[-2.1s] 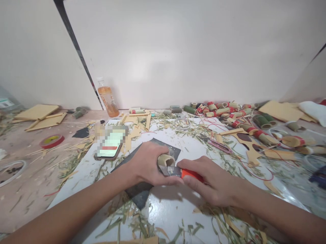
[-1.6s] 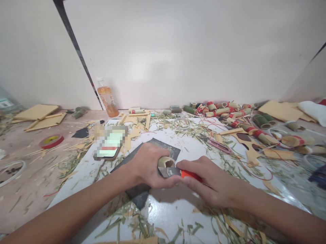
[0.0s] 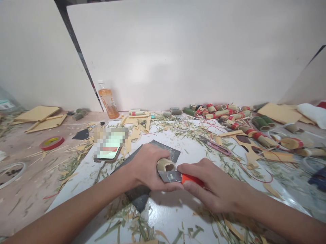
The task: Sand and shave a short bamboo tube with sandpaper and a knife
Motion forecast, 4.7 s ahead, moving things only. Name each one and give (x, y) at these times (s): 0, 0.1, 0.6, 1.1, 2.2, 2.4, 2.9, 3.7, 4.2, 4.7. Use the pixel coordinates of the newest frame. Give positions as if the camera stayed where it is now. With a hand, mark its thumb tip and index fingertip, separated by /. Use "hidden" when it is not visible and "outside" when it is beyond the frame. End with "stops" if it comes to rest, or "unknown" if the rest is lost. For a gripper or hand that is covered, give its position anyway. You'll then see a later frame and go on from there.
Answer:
short pale bamboo tube: (164, 165) (164, 166) (165, 168) (164, 160) (164, 152) (163, 151) (162, 157) stops
orange utility knife: (187, 179) (187, 178) (187, 179) (190, 161) (198, 175) (196, 172) (188, 171) (189, 160) (186, 171) (186, 170)
left hand: (184, 188)/(161, 170) (183, 187)/(162, 170) (177, 182)/(162, 172) (178, 168)/(165, 163) (175, 158)/(170, 155) (175, 157)/(170, 153) (173, 162)/(173, 157) (170, 160)/(169, 158) (166, 159)/(167, 158) (162, 160)/(165, 158)
right hand: (180, 185)/(189, 190) (180, 185)/(189, 191) (180, 184)/(189, 190) (185, 163)/(186, 167) (183, 153)/(183, 171) (184, 153)/(183, 171) (182, 172)/(185, 181) (186, 162)/(193, 173) (181, 171)/(188, 181) (181, 169)/(187, 176)

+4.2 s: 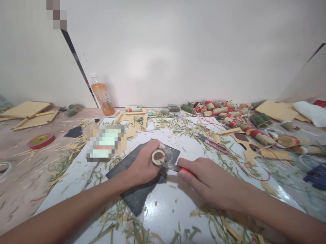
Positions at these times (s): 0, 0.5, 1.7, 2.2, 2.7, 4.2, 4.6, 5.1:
short pale bamboo tube: (158, 157) (158, 157) (159, 157) (160, 149) (161, 152) (162, 161) (162, 159) (161, 156)
orange utility knife: (184, 171) (184, 170) (186, 167) (188, 152) (188, 154) (185, 167) (185, 163) (186, 160)
large dark sandpaper sheet: (141, 178) (141, 178) (141, 178) (141, 178) (141, 178) (134, 175) stops
left hand: (162, 158)/(164, 157) (158, 160)/(162, 157) (161, 159)/(165, 155) (167, 147)/(167, 147) (168, 154)/(169, 158) (179, 173)/(161, 168) (179, 167)/(162, 168) (178, 160)/(164, 163)
right hand: (179, 171)/(185, 181) (179, 169)/(184, 176) (180, 167)/(187, 174) (185, 152)/(189, 161) (185, 154)/(189, 162) (182, 169)/(189, 175) (182, 165)/(188, 171) (183, 160)/(188, 165)

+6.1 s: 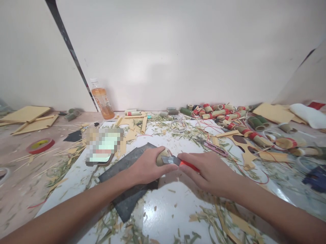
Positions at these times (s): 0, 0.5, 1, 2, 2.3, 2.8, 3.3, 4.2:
orange utility knife: (185, 164) (189, 150) (183, 161) (183, 162) (184, 162) (186, 155) (184, 160) (185, 166)
left hand: (178, 166)/(168, 163) (174, 156)/(163, 162) (175, 164)/(171, 155) (176, 163)/(168, 157) (177, 161)/(164, 161) (176, 160)/(164, 158) (175, 157)/(164, 160) (178, 172)/(167, 163)
right hand: (181, 166)/(186, 170) (186, 151)/(188, 156) (182, 165)/(177, 161) (180, 165)/(178, 165) (180, 164)/(176, 159) (184, 157)/(181, 156) (182, 160)/(181, 159) (184, 170)/(180, 165)

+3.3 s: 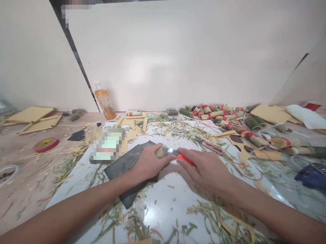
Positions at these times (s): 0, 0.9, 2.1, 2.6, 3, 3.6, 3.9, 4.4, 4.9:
short pale bamboo tube: (161, 152) (162, 156) (162, 160) (162, 158) (161, 156) (160, 148) (161, 148) (162, 153) (162, 154)
orange utility knife: (182, 158) (183, 163) (184, 167) (185, 164) (185, 160) (185, 155) (184, 157) (183, 161) (183, 163)
large dark sandpaper sheet: (135, 173) (133, 170) (131, 167) stops
left hand: (174, 155)/(164, 158) (177, 169)/(166, 161) (176, 171)/(163, 166) (177, 167)/(157, 163) (177, 162)/(158, 162) (170, 153)/(162, 154) (171, 155)/(166, 154) (178, 165)/(169, 157) (179, 166)/(165, 159)
right hand: (181, 158)/(180, 157) (183, 167)/(179, 163) (183, 170)/(179, 166) (182, 167)/(179, 164) (182, 164)/(182, 162) (182, 156)/(179, 155) (182, 160)/(180, 160) (180, 165)/(183, 166) (179, 167)/(181, 166)

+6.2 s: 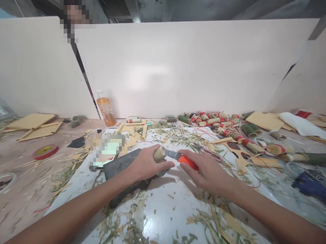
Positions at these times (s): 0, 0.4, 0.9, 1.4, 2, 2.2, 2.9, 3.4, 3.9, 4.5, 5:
orange utility knife: (183, 159) (182, 168) (182, 167) (181, 165) (182, 161) (182, 163) (181, 160) (176, 161) (178, 162) (179, 164) (181, 157)
left hand: (174, 163)/(164, 159) (173, 167)/(165, 163) (175, 167)/(163, 164) (174, 164)/(156, 162) (169, 158)/(163, 159) (168, 160)/(163, 161) (170, 157)/(165, 147) (172, 162)/(166, 147) (175, 160)/(165, 154) (175, 163)/(165, 160) (174, 159)/(166, 163)
right hand: (182, 162)/(177, 157) (179, 171)/(173, 163) (180, 170)/(176, 167) (179, 169)/(175, 163) (180, 164)/(177, 160) (180, 165)/(177, 162) (178, 161)/(181, 165) (171, 163)/(176, 169) (174, 164)/(180, 171) (174, 166)/(180, 171) (179, 159)/(184, 165)

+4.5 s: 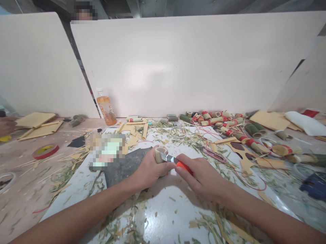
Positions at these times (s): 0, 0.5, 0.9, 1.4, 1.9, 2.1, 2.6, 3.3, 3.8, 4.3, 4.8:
short pale bamboo tube: (160, 155) (160, 155) (161, 156) (160, 157) (160, 155) (161, 155) (159, 155) (160, 161) (161, 165) stops
orange utility knife: (181, 165) (184, 158) (180, 167) (180, 167) (180, 166) (179, 167) (180, 165) (182, 166) (181, 174) (180, 170) (180, 169)
left hand: (178, 164)/(166, 161) (176, 160)/(167, 164) (178, 169)/(169, 161) (177, 168)/(167, 165) (176, 166)/(166, 159) (176, 168)/(167, 159) (175, 162)/(164, 166) (170, 169)/(163, 168) (165, 175)/(162, 174) (169, 174)/(161, 174) (169, 172)/(161, 172)
right hand: (176, 167)/(182, 173) (181, 160)/(186, 166) (175, 170)/(181, 176) (176, 169)/(182, 175) (175, 168)/(182, 175) (174, 169)/(181, 177) (176, 165)/(181, 171) (177, 169)/(184, 173) (176, 176)/(184, 179) (175, 173)/(183, 177) (175, 170)/(182, 174)

